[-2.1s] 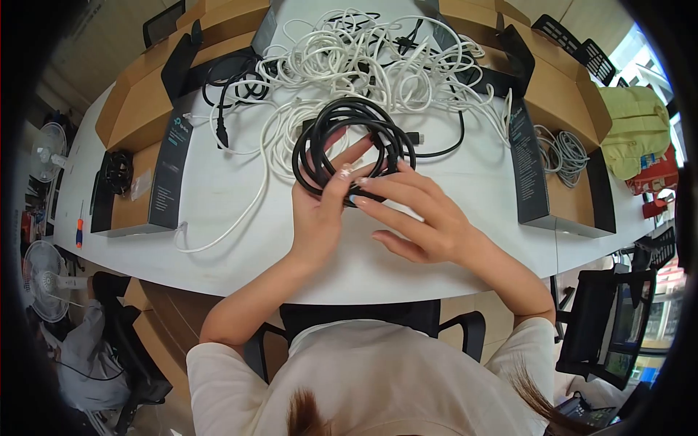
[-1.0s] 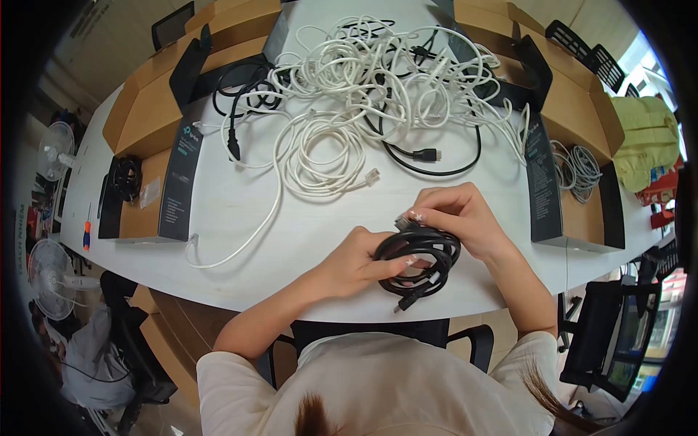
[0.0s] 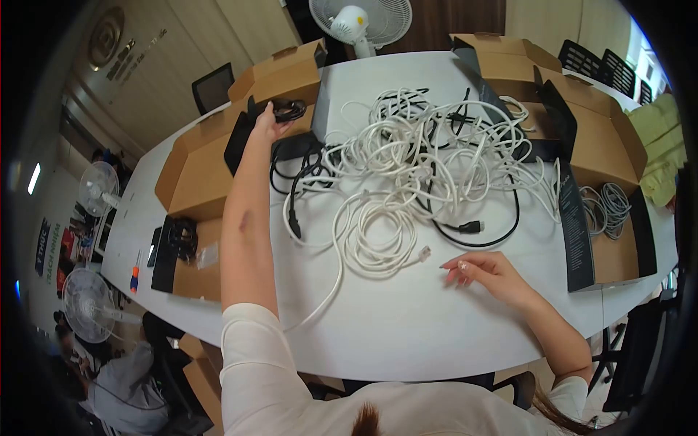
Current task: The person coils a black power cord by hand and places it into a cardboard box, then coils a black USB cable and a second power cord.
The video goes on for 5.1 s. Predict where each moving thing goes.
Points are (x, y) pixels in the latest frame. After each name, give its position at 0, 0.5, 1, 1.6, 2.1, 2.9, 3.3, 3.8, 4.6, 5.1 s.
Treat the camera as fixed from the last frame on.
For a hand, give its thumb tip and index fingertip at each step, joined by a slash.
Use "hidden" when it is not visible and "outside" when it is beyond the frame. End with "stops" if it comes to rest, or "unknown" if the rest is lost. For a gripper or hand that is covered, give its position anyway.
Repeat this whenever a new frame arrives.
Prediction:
coiled black USB cable: (287, 110) (295, 114) (304, 109) stops
thick black power cord: (299, 177) (299, 177) (299, 177) (299, 177) (299, 177) (297, 190) (294, 175) (228, 110) (402, 260) (406, 292)
left hand: (270, 102)/(280, 106) (280, 105)/(294, 112) (300, 103)/(291, 111) (285, 148)/(278, 140) (332, 148)/(310, 146) (304, 163)/(297, 174) (291, 155)/(288, 158) (190, 85)/(198, 80) (375, 246)/(377, 249) (384, 305)/(392, 306)
right hand: (461, 266)/(446, 268) (463, 273)/(447, 269) (458, 288)/(447, 283) (449, 313)/(437, 306) (447, 314)/(437, 309) (447, 317)/(443, 312) (446, 318)/(440, 313) (445, 317)/(441, 313) (456, 315)/(453, 309) (476, 272)/(462, 280)

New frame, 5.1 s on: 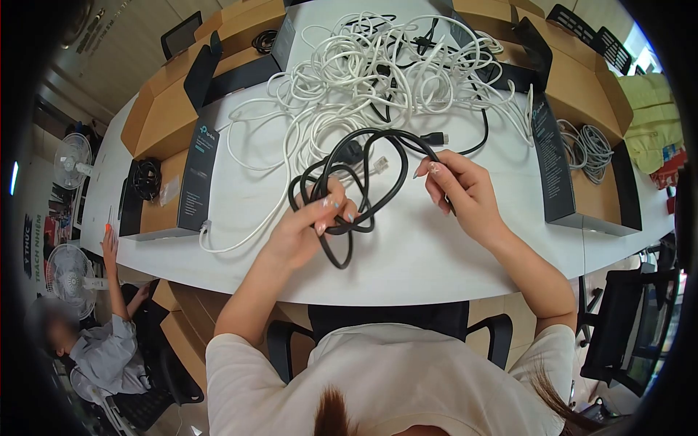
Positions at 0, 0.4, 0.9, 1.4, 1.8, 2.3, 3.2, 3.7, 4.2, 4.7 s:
thick black power cord: (351, 185) (315, 198) (291, 195) (283, 198) (373, 247) (332, 229) (238, 200) (280, 190) (300, 201) (264, 190)
left hand: (324, 196)/(336, 202) (311, 245)/(311, 226) (244, 217)/(300, 134) (244, 230)/(261, 246) (363, 297)/(362, 307) (227, 312)/(288, 304) (227, 170)/(199, 141) (331, 188)/(293, 142) (366, 212)/(333, 170) (255, 195)/(251, 159)
right hand: (433, 166)/(417, 177) (433, 138)/(418, 155) (354, 211)/(313, 172) (378, 146)/(351, 118) (364, 185)/(340, 164) (433, 76)/(403, 64) (345, 242)/(335, 235) (374, 222)/(367, 214) (337, 253)/(329, 200) (323, 239)/(325, 217)

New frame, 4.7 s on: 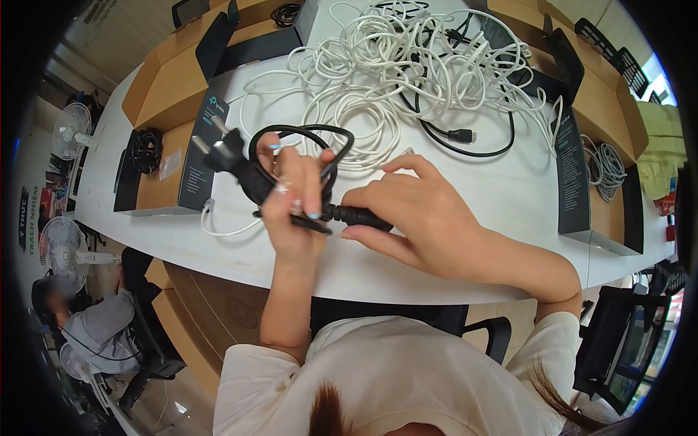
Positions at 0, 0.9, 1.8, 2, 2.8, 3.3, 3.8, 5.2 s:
thick black power cord: (292, 174) (310, 182) (312, 174) (300, 180) (294, 203) (348, 157) (354, 144) (288, 149)
left hand: (284, 180)/(280, 136) (274, 237)/(281, 213) (281, 184)/(293, 176) (248, 180)/(258, 153) (219, 260)/(235, 291) (304, 165)/(328, 167) (288, 149)/(312, 116) (252, 150)/(261, 164)
right hand: (357, 237)/(361, 212) (367, 175)/(381, 178) (352, 262)/(372, 239) (375, 246)/(379, 240) (346, 254)/(315, 195) (366, 183)/(360, 124) (378, 154)/(375, 111) (374, 205)/(370, 196)

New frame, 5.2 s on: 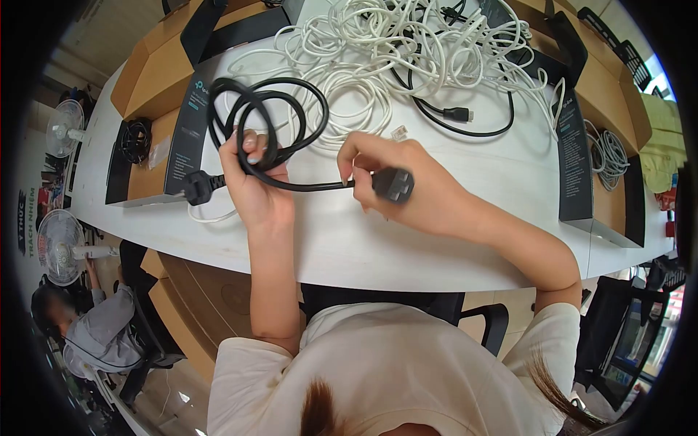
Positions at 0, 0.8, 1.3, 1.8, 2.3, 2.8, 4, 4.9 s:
thick black power cord: (267, 129) (316, 130) (319, 135) (313, 128) (343, 125) (331, 129) (351, 139) (316, 122)
left hand: (231, 132)/(240, 146) (282, 138)/(294, 117) (300, 124)/(292, 117) (289, 122)/(278, 118) (325, 131)/(327, 114) (309, 130)/(306, 124) (334, 150)/(309, 137) (319, 132)/(292, 111)
right hand: (360, 187)/(356, 176) (373, 114)/(362, 129) (375, 111)/(370, 121) (374, 118)/(387, 58) (393, 84)/(414, 62) (374, 111)/(378, 87) (379, 106)/(402, 123) (362, 122)/(368, 108)

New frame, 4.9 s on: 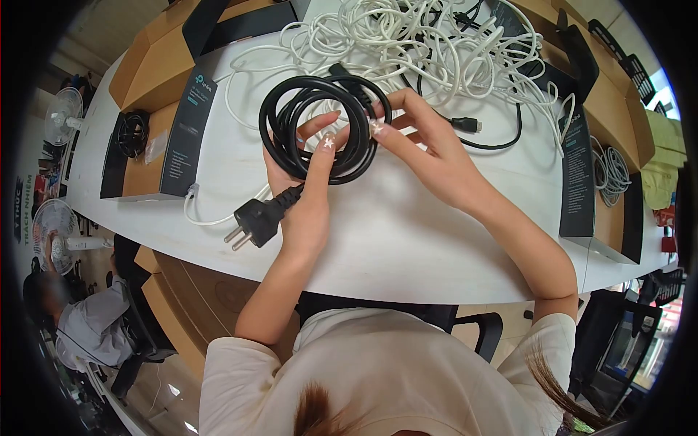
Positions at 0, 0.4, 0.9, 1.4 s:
thick black power cord: (323, 129) (337, 127) (347, 125) (348, 142)
left hand: (325, 140)/(297, 115) (371, 164)/(318, 110) (352, 226)/(311, 117) (329, 139)/(324, 125)
right hand: (372, 133)/(378, 116) (385, 112)/(388, 107) (392, 111)/(406, 89) (377, 128)/(395, 85)

